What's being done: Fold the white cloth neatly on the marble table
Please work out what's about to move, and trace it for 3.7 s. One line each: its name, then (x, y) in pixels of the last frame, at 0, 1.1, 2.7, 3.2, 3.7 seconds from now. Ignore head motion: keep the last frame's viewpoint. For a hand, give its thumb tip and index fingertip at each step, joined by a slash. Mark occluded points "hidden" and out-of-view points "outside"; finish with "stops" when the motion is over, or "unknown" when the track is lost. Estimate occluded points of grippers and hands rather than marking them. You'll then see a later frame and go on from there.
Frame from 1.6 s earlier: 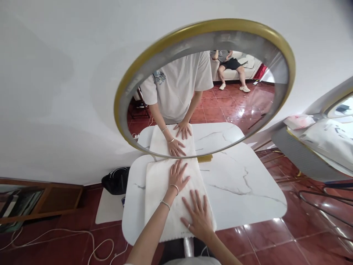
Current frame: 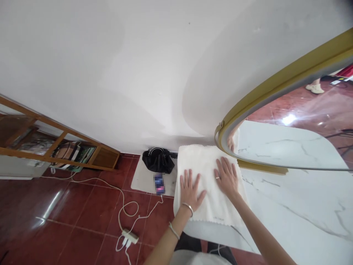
white cloth: (208, 185) (231, 213) (257, 217) (297, 225) hidden
left hand: (204, 192)/(200, 175) (221, 220)/(217, 199) (225, 182)/(214, 173) (297, 216)/(290, 205) unknown
right hand: (217, 170)/(218, 160) (222, 224)/(223, 208) (248, 233)/(250, 211) (256, 234)/(254, 220) outside

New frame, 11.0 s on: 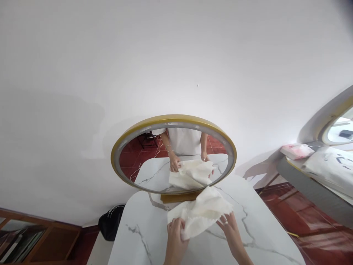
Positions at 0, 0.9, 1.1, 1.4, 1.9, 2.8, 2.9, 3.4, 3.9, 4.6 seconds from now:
white cloth: (200, 211) (195, 250) (192, 256) (191, 261) (202, 261) (204, 261) (206, 261) (226, 261) outside outside
left hand: (186, 233)/(186, 230) outside outside outside outside/(169, 261) outside outside outside/(189, 260) outside outside
right hand: (219, 216)/(222, 202) outside/(233, 253) outside outside outside outside outside outside outside outside

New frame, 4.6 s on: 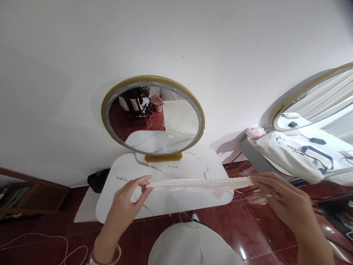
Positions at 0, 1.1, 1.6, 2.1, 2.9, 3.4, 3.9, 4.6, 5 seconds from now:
white cloth: (199, 185) (219, 209) (206, 183) (202, 182) (199, 170) (202, 175) (201, 165) (202, 166) (205, 169)
left hand: (152, 187)/(152, 182) (165, 208)/(169, 219) (186, 169)/(185, 164) (188, 169)/(184, 160) (188, 153)/(186, 153) (194, 183)/(193, 171) (194, 167)/(192, 158) (197, 173)/(193, 163) (199, 181)/(197, 168)

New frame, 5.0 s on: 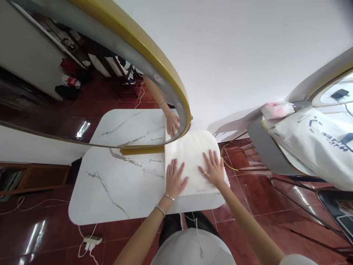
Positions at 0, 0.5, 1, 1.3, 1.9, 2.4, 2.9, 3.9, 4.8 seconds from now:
white cloth: (195, 163) (190, 179) (182, 177) (182, 179) (146, 184) (145, 184) (124, 186) (111, 181) (113, 174)
left hand: (187, 177)/(185, 163) (181, 193)/(180, 180) (170, 180)/(171, 170) (170, 160)/(169, 149) (137, 165)/(137, 155) (174, 164)/(175, 152) (151, 167)/(153, 154) (116, 159)/(114, 150) (107, 154)/(103, 147)
right hand: (200, 166)/(204, 153) (198, 187)/(200, 174) (193, 186)/(192, 175) (193, 193)/(190, 181) (157, 198)/(154, 185) (157, 198)/(156, 185) (131, 202)/(130, 188) (118, 164)/(118, 152) (118, 154)/(120, 146)

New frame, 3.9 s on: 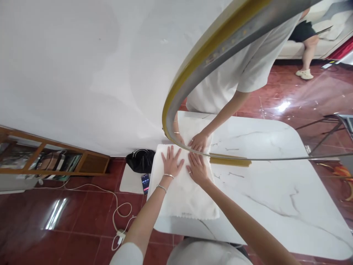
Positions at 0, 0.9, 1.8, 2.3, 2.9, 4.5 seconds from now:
white cloth: (182, 184) (179, 176) (191, 202) (193, 194) (197, 205) hidden
left hand: (183, 161)/(181, 150) (173, 154)/(168, 146) (174, 211)/(169, 199) (175, 192)/(169, 181) (180, 214)/(176, 205) unknown
right hand: (188, 167)/(189, 154) (184, 155)/(184, 147) (190, 239)/(182, 216) (185, 217)/(182, 197) (196, 236)/(188, 218) unknown

